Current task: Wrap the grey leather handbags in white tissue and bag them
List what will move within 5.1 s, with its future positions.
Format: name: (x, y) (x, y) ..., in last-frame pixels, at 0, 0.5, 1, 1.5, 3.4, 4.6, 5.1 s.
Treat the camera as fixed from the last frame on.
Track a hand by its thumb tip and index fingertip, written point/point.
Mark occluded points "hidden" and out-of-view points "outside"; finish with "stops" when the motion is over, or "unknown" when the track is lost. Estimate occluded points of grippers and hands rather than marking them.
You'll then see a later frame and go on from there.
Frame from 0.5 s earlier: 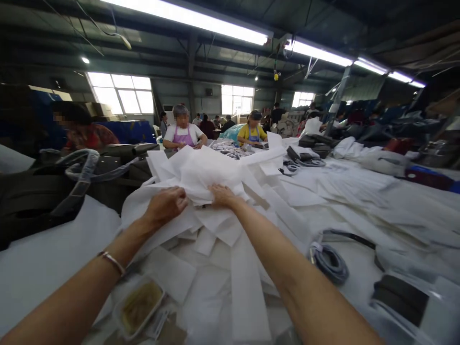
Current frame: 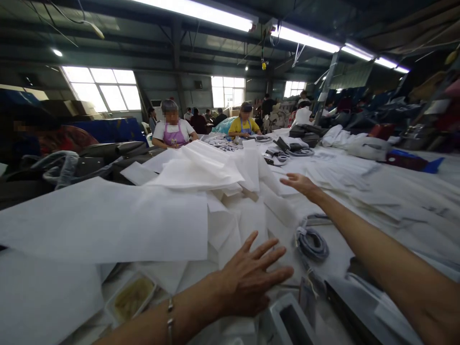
pile of white foam sheets: (205, 187) (209, 190) (177, 163) (190, 169) (209, 169) (210, 164) (211, 169)
left hand: (272, 296)/(289, 267) (267, 250)/(278, 244) (198, 171)/(221, 159) (180, 193)/(195, 186) (180, 195)/(195, 186) (184, 192)/(197, 189) (186, 197)/(199, 187)
right hand: (277, 177)/(279, 177) (264, 202)/(266, 197) (235, 128)/(239, 130) (217, 180)/(221, 176) unknown

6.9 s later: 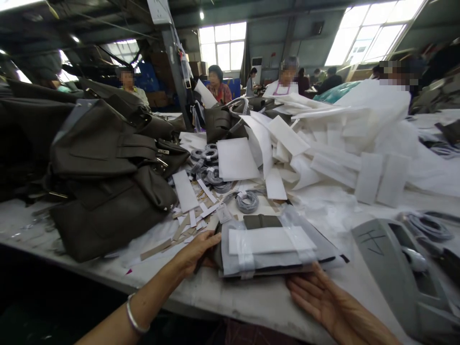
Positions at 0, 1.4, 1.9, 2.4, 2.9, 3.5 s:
wrapped grey handbag: (270, 243) (273, 252) (272, 250) (275, 250) (278, 256) (274, 258)
left hand: (223, 232)/(223, 234) (264, 294)/(247, 241) (261, 305)/(266, 268) (230, 249)/(228, 246) (235, 240)/(233, 238) (226, 235)/(218, 227)
right hand: (314, 264)/(299, 268) (276, 276)/(256, 238) (274, 304)/(260, 244) (251, 251)/(250, 254) (252, 261)/(258, 269) (330, 297)/(316, 301)

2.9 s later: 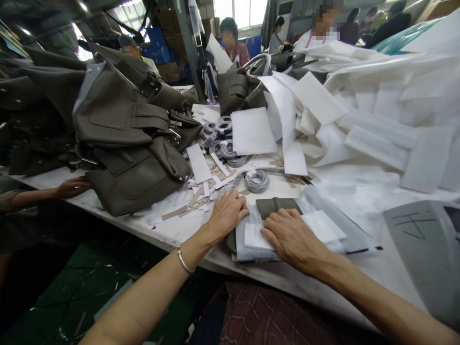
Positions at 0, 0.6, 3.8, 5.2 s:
grey handbag with gold clasp: (235, 90) (235, 90) (235, 90) (207, 89)
left hand: (247, 211)/(244, 209) (237, 204)/(230, 198) (218, 144)/(216, 133) (177, 15)/(181, 17)
right hand: (262, 229)/(268, 237) (345, 269)/(327, 271) unknown

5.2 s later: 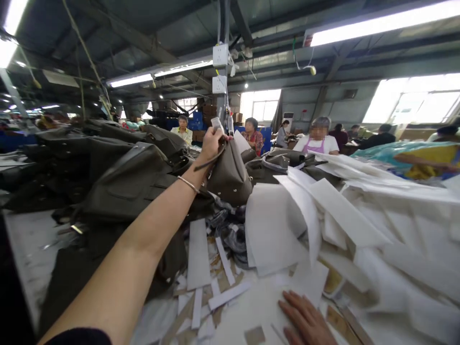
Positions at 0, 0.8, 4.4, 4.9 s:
grey handbag with gold clasp: (230, 177) hidden hidden outside
white tissue sheet: (275, 228) hidden (263, 228) outside
left hand: (221, 130)/(224, 132) (230, 299)/(234, 310) unknown
right hand: (286, 328)/(278, 302) outside (256, 235)/(259, 251) outside

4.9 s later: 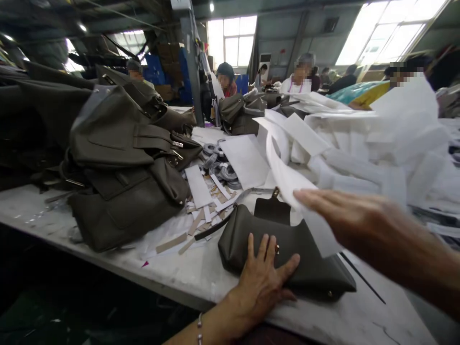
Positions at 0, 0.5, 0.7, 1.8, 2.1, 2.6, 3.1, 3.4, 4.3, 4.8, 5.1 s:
grey handbag with gold clasp: (280, 249) (284, 258) (280, 256) (279, 257) (279, 256) (279, 259) (279, 257) (278, 258) (276, 257) (276, 252) (274, 250)
white tissue sheet: (302, 199) (284, 238) (287, 238) (284, 236) (286, 233) (278, 237) (279, 238) (280, 237) (280, 236) (280, 242) (276, 246)
left hand: (298, 299)/(299, 253) (275, 284)/(284, 263) (275, 286)/(283, 267) (274, 254)/(275, 254) (270, 250)/(270, 252) (275, 273)/(279, 251) (277, 279)/(273, 260) (277, 274)/(267, 265) (274, 270)/(267, 267) (270, 232)/(271, 233) (271, 228)/(264, 224)
right hand: (326, 206)/(295, 198) (290, 264)/(268, 248) (286, 265)/(267, 248) (281, 248)/(277, 251) (276, 249)/(272, 253) (272, 248)/(269, 252) (272, 250)/(267, 254) (272, 252)/(268, 257) (266, 253)/(271, 260) (283, 225)/(276, 224) (274, 227)/(271, 225)

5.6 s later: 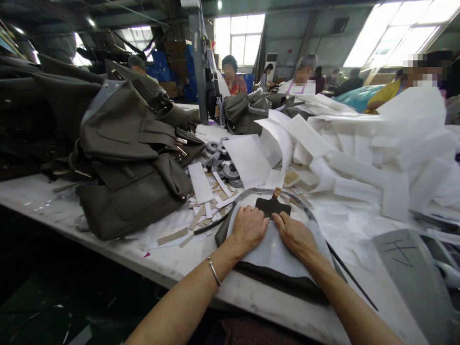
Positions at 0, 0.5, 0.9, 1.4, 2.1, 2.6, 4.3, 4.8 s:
grey handbag with gold clasp: (273, 249) (274, 252) (275, 247) (276, 249) (274, 252) (271, 247) hidden (267, 231)
white tissue sheet: (275, 243) (274, 247) (274, 246) (274, 244) (275, 248) (275, 243) (277, 223) (277, 223)
left hand: (268, 220)/(261, 221) (269, 220)/(261, 221) (249, 218)/(261, 215) (269, 249)/(279, 257) (278, 291)/(280, 262) (275, 290)/(281, 266) unknown
right hand: (276, 215)/(277, 222) (285, 210)/(283, 199) (271, 223)/(279, 233) (269, 226)/(277, 232) (275, 241)/(276, 245) (275, 251)/(273, 258) (314, 170)/(316, 176) unknown

